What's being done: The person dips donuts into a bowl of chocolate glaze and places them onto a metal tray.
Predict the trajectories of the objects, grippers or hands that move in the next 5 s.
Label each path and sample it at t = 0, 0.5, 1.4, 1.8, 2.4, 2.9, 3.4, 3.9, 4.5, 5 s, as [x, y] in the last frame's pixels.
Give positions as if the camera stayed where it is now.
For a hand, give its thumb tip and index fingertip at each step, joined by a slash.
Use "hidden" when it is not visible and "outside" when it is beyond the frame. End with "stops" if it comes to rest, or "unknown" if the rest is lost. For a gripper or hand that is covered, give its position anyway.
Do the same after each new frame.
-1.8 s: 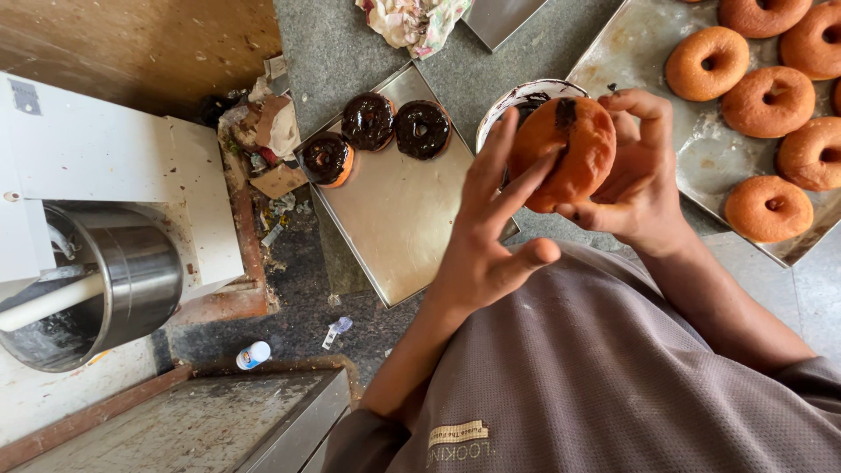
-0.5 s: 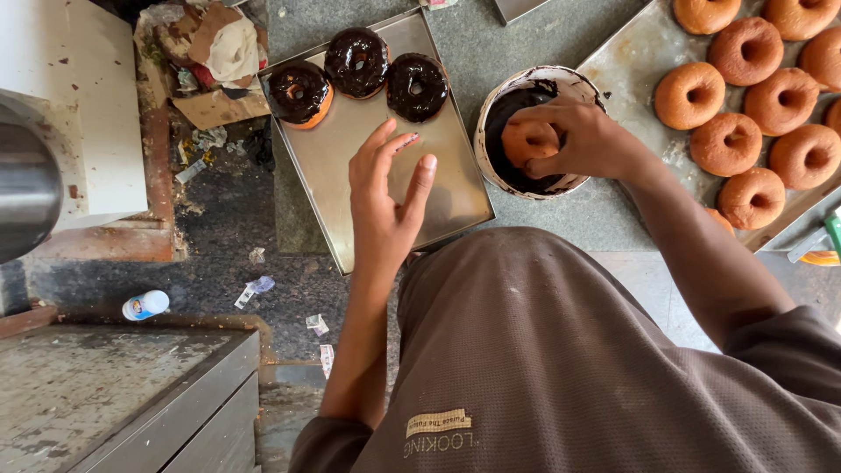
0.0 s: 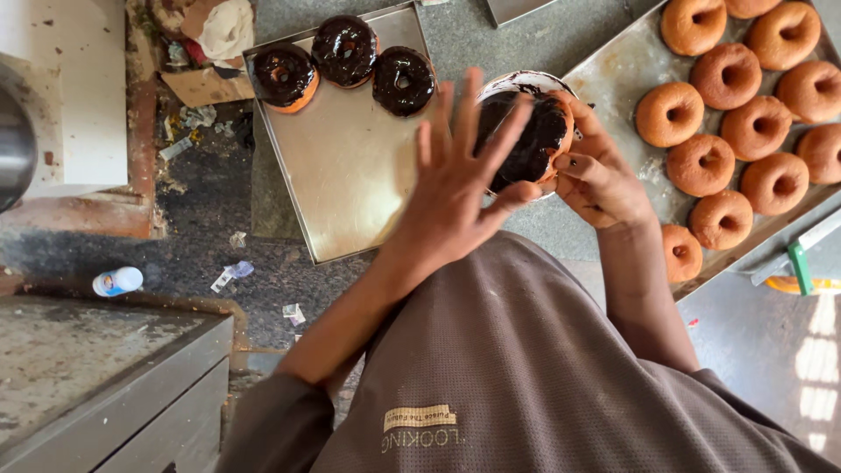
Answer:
chocolate-glazed ring donut: [536, 139] [561, 128] [582, 107] [567, 130] [588, 141] [594, 133] [598, 134] [612, 138] [589, 152] [584, 140]
left hand: [529, 193]/[516, 107] [548, 186]/[533, 105] [479, 219]/[474, 184] [529, 176]/[534, 132] [513, 166]/[521, 129] [485, 227]/[483, 170] [490, 186]/[481, 151] [503, 201]/[489, 165] [554, 145]/[568, 99] [516, 119]/[518, 150]
right hand: [562, 167]/[554, 93] [585, 158]/[581, 86] [630, 96]/[579, 95] [607, 118]/[566, 91] [623, 142]/[596, 97] [632, 127]/[602, 105] [635, 128]/[604, 111] [658, 151]/[623, 102] [627, 192]/[618, 109] [616, 180]/[616, 94]

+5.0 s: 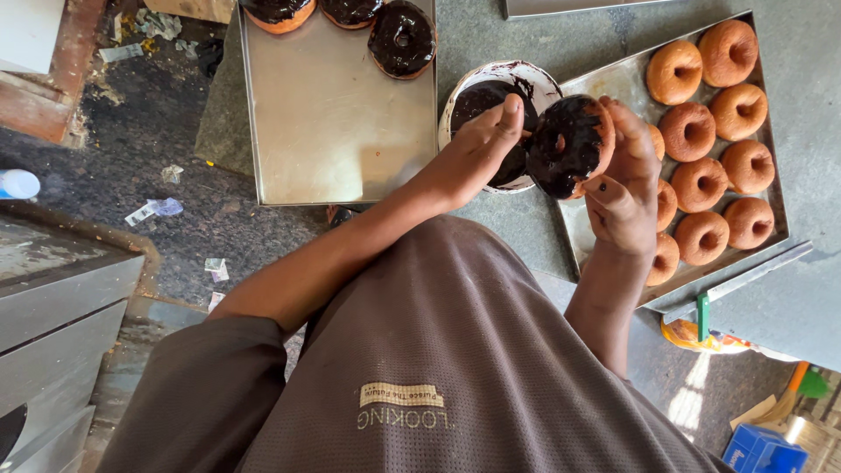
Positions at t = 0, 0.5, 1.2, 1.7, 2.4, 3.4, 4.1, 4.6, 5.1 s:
chocolate-glazed ring donut: [569, 146] [585, 138] [588, 120] [517, 118] [352, 106] [292, 71] stops
chocolate-glazed ring donut: [606, 276] [606, 276] [606, 276] [606, 276] [606, 276] [606, 276] [632, 257] [682, 179] [512, 141]
left hand: [514, 110]/[500, 145] [511, 127]/[489, 197] [462, 224]/[478, 164] [374, 135]/[347, 108] [286, 109]/[250, 98] [251, 97]/[235, 97] [387, 88]/[373, 69] [497, 152]/[494, 139] [430, 101]/[497, 127]
right hand: [592, 187]/[607, 109] [603, 179]/[625, 104] [634, 127]/[595, 108] [560, 130]/[534, 84] [393, 117]/[377, 113] [580, 127]/[563, 113] [629, 254]/[651, 252] [670, 187]/[699, 154] [512, 201]/[549, 113]

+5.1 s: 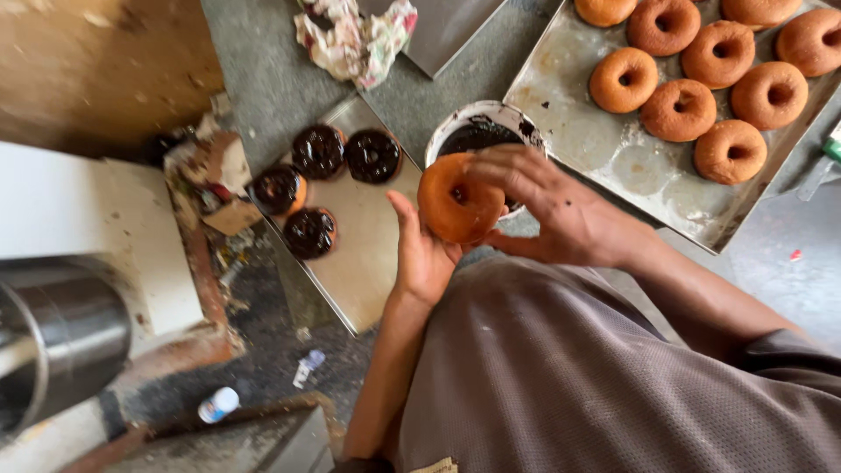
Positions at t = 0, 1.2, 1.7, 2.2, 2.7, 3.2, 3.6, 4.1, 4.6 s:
chocolate-glazed ring donut: [460, 197] [455, 170] [473, 174] [448, 186] [453, 172] [464, 180] [433, 174] [446, 163] [441, 169]
left hand: [389, 198]/[459, 175] [365, 219]/[385, 195] [344, 238]/[361, 209] [360, 234]/[364, 209] [362, 238]/[359, 214] [373, 238]/[370, 213] [478, 200]/[415, 140] [481, 189]/[415, 129] [449, 208]/[391, 162]
right hand: [488, 246]/[465, 170] [469, 197]/[433, 149] [487, 172]/[466, 139] [453, 199]/[440, 157] [463, 193]/[443, 148] [478, 180]/[454, 148] [478, 176]/[453, 108] [472, 169]/[458, 115] [472, 174]/[460, 113]

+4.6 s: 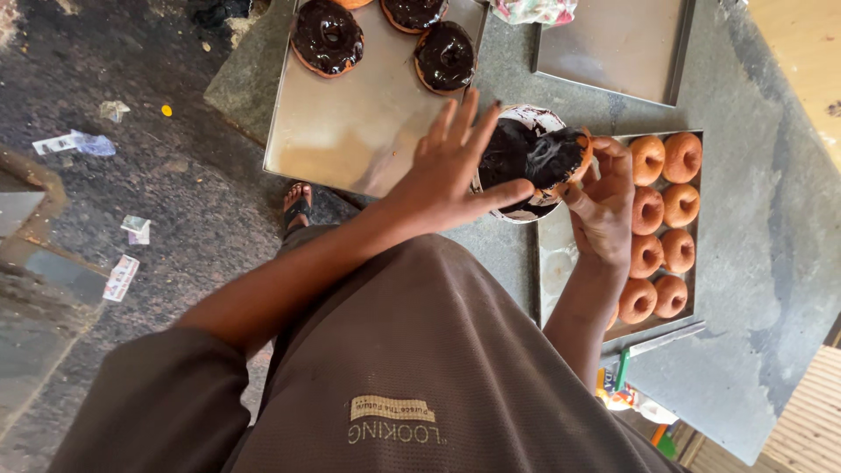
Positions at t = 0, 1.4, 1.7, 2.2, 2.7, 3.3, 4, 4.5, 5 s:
chocolate-glazed ring donut: [559, 163] [604, 166] [598, 172] [608, 177] [606, 177] [605, 168] [594, 163] [633, 174] [618, 187]
left hand: [521, 194]/[493, 109] [504, 210]/[516, 143] [462, 225]/[492, 165] [588, 221]/[597, 164] [580, 227]/[595, 171] [481, 216]/[500, 158] [557, 248]/[575, 154] [496, 216]/[503, 142] [449, 217]/[432, 166]
right hand: [561, 188]/[595, 140] [646, 180]/[619, 155] [650, 180]/[616, 156] [646, 196]/[632, 153] [651, 193]/[632, 154] [653, 177]/[626, 152] [629, 176]/[584, 151] [690, 190]/[641, 148] [672, 206]/[645, 150]

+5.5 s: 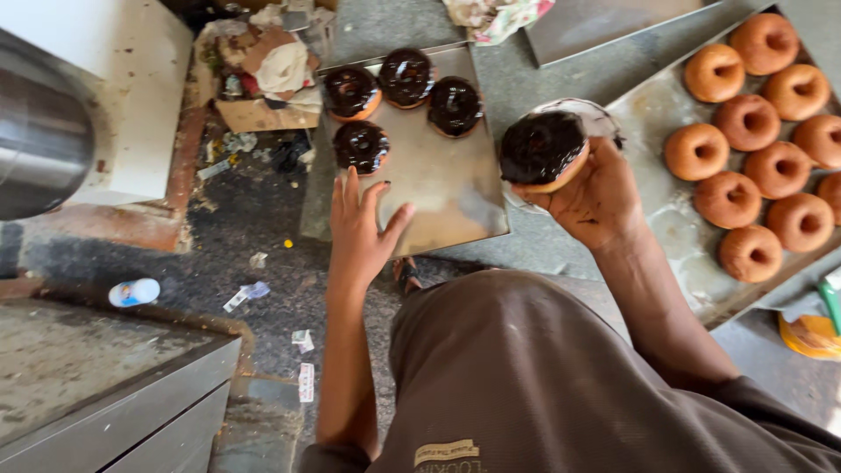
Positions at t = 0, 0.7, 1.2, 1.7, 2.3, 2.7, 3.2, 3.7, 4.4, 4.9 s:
chocolate-glazed ring donut: [544, 151] [467, 177] [424, 148] [402, 147] stops
chocolate-glazed ring donut: [696, 151] [696, 151] [696, 151] [696, 151] [703, 152] [689, 135] [516, 178] [530, 182] [584, 166] [524, 168]
left hand: [412, 209]/[383, 184] [364, 199]/[351, 190] [361, 201]/[347, 195] [350, 194]/[332, 188] [348, 189]/[328, 185] [344, 200]/[328, 192] [449, 160]/[499, 158] [501, 180]/[518, 170] [466, 173]/[514, 164] [414, 191]/[443, 182]
right hand: [582, 134]/[534, 127] [509, 176]/[482, 189] [464, 156]/[436, 158] [679, 135]/[658, 128] [710, 146]/[735, 155] [691, 136]/[732, 126] [523, 225]/[550, 165] [527, 223]/[539, 147] [597, 195]/[599, 127] [527, 191]/[516, 151]

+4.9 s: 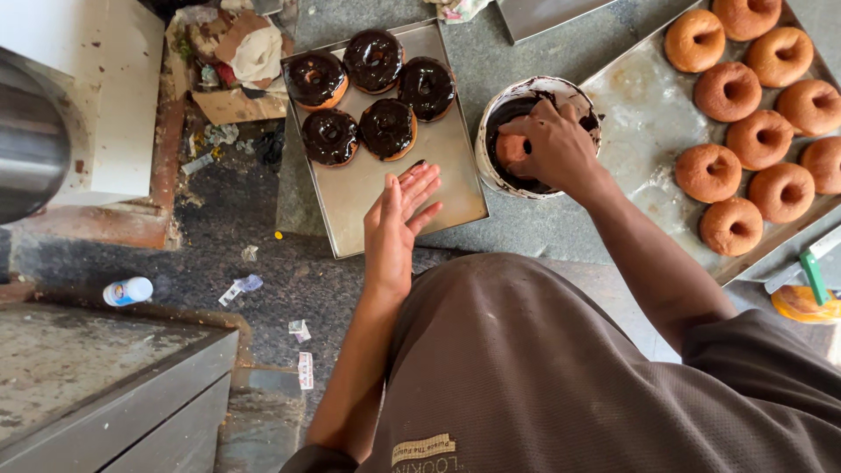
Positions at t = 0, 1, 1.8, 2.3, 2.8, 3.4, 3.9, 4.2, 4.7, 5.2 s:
chocolate-glazed ring donut: [515, 147] [583, 135] [600, 122] [599, 120] [598, 114] [580, 120] [559, 130] [546, 137] [574, 132] [540, 130]
left hand: [389, 180]/[423, 168] [599, 194]/[575, 106] [531, 190]/[503, 146] [513, 215]/[509, 164] [577, 185]/[559, 104] [494, 229]/[502, 172] [462, 219]/[440, 181] [522, 188]/[491, 116] [503, 165]/[500, 143] [482, 251]/[464, 212]
right hand: [518, 172]/[504, 130] [605, 153]/[612, 89] [652, 142]/[633, 77] [653, 104]/[610, 92] [658, 100]/[611, 83] [637, 140]/[597, 92] [604, 132]/[566, 109] [600, 138]/[558, 94] [629, 147]/[598, 93] [600, 135]/[562, 93]

